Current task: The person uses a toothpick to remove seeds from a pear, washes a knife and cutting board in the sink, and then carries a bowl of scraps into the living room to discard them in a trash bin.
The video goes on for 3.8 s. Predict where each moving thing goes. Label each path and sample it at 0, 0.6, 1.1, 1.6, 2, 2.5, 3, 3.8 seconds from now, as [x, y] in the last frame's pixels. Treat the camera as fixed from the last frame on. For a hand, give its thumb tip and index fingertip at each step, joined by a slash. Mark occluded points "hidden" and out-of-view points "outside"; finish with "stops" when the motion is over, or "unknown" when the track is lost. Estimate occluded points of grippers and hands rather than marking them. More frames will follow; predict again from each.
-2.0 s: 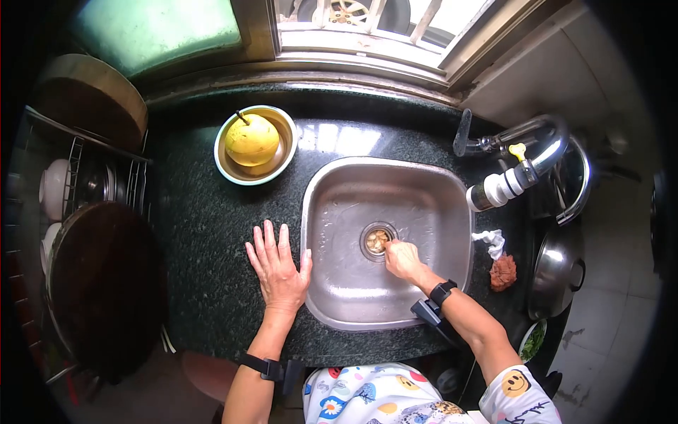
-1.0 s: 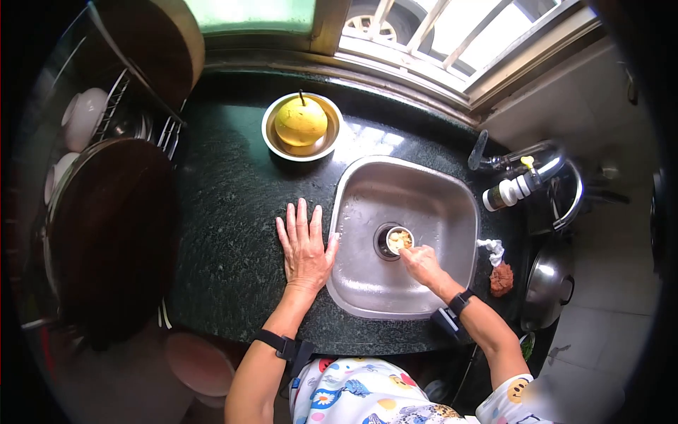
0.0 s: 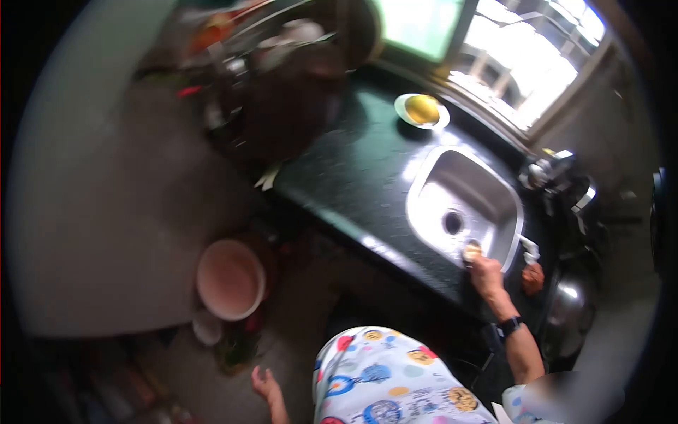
metal sink strainer basket: [471, 252] [471, 237] [460, 243] [481, 236] [482, 236] [487, 237] [481, 241] [494, 233]
left hand: [268, 371]/[257, 366] [278, 408]/[277, 409] [272, 379]/[273, 378] [284, 362]/[285, 362] [288, 365]/[289, 365] [269, 338]/[267, 332] [400, 205]/[399, 202] [449, 195]/[454, 210]
right hand: [474, 267]/[477, 266] [470, 246]/[474, 246] [461, 251]/[463, 254] [482, 245]/[484, 243] [487, 240]/[486, 240] [491, 242]/[491, 243] [483, 247]/[484, 246] [490, 246]/[491, 245]

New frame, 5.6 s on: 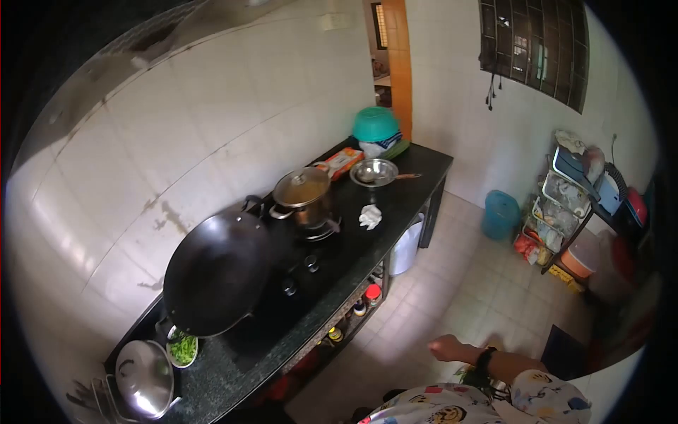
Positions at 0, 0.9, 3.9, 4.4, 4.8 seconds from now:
metal sink strainer basket: hidden [440, 194] [345, 89] [352, 75] [358, 66]
left hand: outside [432, 190]/[438, 183] [343, 90]/[343, 87] [350, 74]/[352, 73] [356, 65]/[358, 64]
right hand: [432, 353]/[435, 351] [541, 326]/[543, 330] [395, 111]/[396, 113] [393, 101]/[393, 103] [402, 101]/[402, 103]

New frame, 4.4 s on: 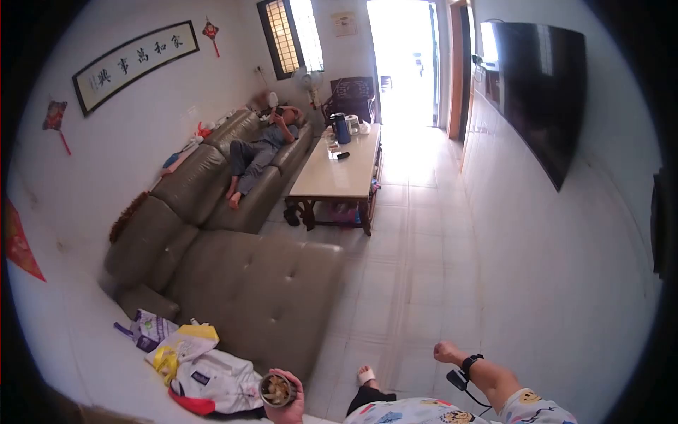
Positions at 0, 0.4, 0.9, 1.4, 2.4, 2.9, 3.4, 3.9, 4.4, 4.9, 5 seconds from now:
metal sink strainer basket: [276, 390] [260, 237] [268, 134] [304, 141] [306, 204] [308, 207] [311, 217] [316, 228] [322, 233] [331, 239] [332, 239]
trash bin with purple liner: [345, 215] [345, 215] [345, 215] hidden hidden [338, 225] [335, 233] [339, 252] [337, 237] stops
left hand: [263, 382]/[267, 369] [250, 232]/[257, 222] [264, 130]/[270, 124] [302, 138]/[307, 135] [308, 201]/[312, 199] [307, 204]/[313, 202] [309, 214]/[316, 212] [313, 224]/[319, 223] [320, 235]/[326, 237] [327, 234]/[330, 240] [329, 234]/[331, 239]
right hand: [437, 354]/[435, 353] [452, 323]/[453, 327] [416, 222]/[418, 226] [355, 210]/[355, 213] [345, 233]/[348, 231] [347, 220]/[350, 220] [346, 238]/[347, 236] [351, 254]/[354, 254] [323, 232]/[326, 228] [337, 237]/[335, 240] [338, 238]/[337, 241]

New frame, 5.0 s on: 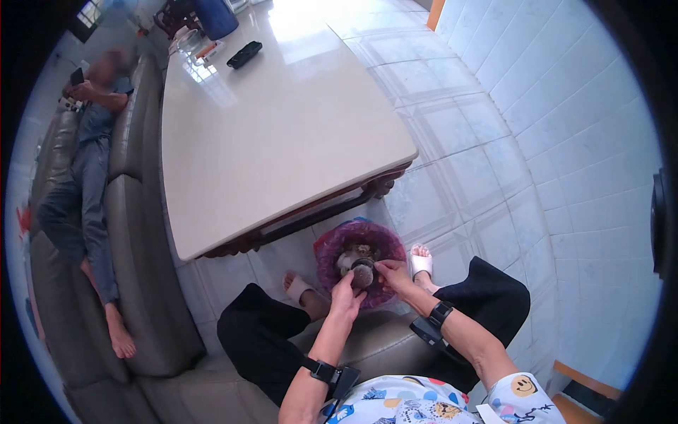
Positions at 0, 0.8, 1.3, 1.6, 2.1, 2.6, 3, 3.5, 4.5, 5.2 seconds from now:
metal sink strainer basket: [361, 275] [390, 254] [397, 253] [386, 249] [395, 243] [350, 277] [347, 286] [354, 295] [357, 282] [350, 294]
left hand: [348, 270]/[354, 271] [322, 271]/[329, 271] [325, 276]/[330, 276] [324, 276]/[329, 277] [322, 277]/[326, 277] [331, 273]/[348, 273] [330, 274]/[347, 272] [340, 278]/[360, 287] [338, 278]/[351, 275] [337, 282]/[359, 286]
right hand: [374, 265]/[372, 270] [393, 244]/[391, 246] [403, 242]/[403, 246] [399, 236]/[394, 241] [404, 227]/[398, 233] [362, 279]/[363, 278] [363, 313]/[352, 299] [379, 299]/[364, 292] [388, 288]/[376, 266] [382, 296]/[364, 285]

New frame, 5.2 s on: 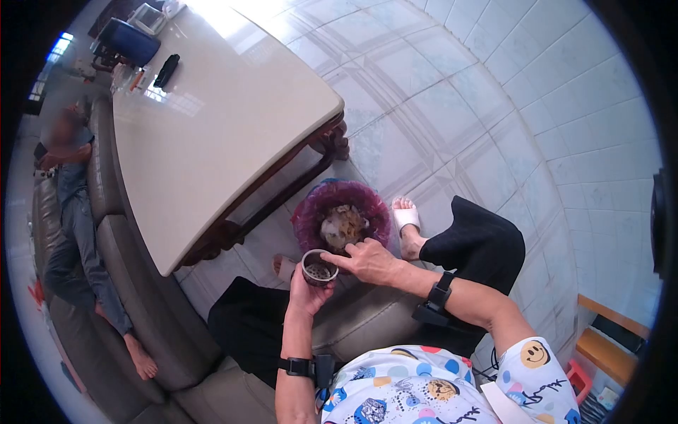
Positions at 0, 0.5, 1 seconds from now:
metal sink strainer basket: [319, 268] [326, 259] [319, 252]
left hand: [303, 258]/[325, 258] [304, 253]/[326, 254] [297, 249]/[317, 244]
right hand: [349, 264]/[325, 257] [345, 271]/[331, 264] [335, 269]/[325, 258]

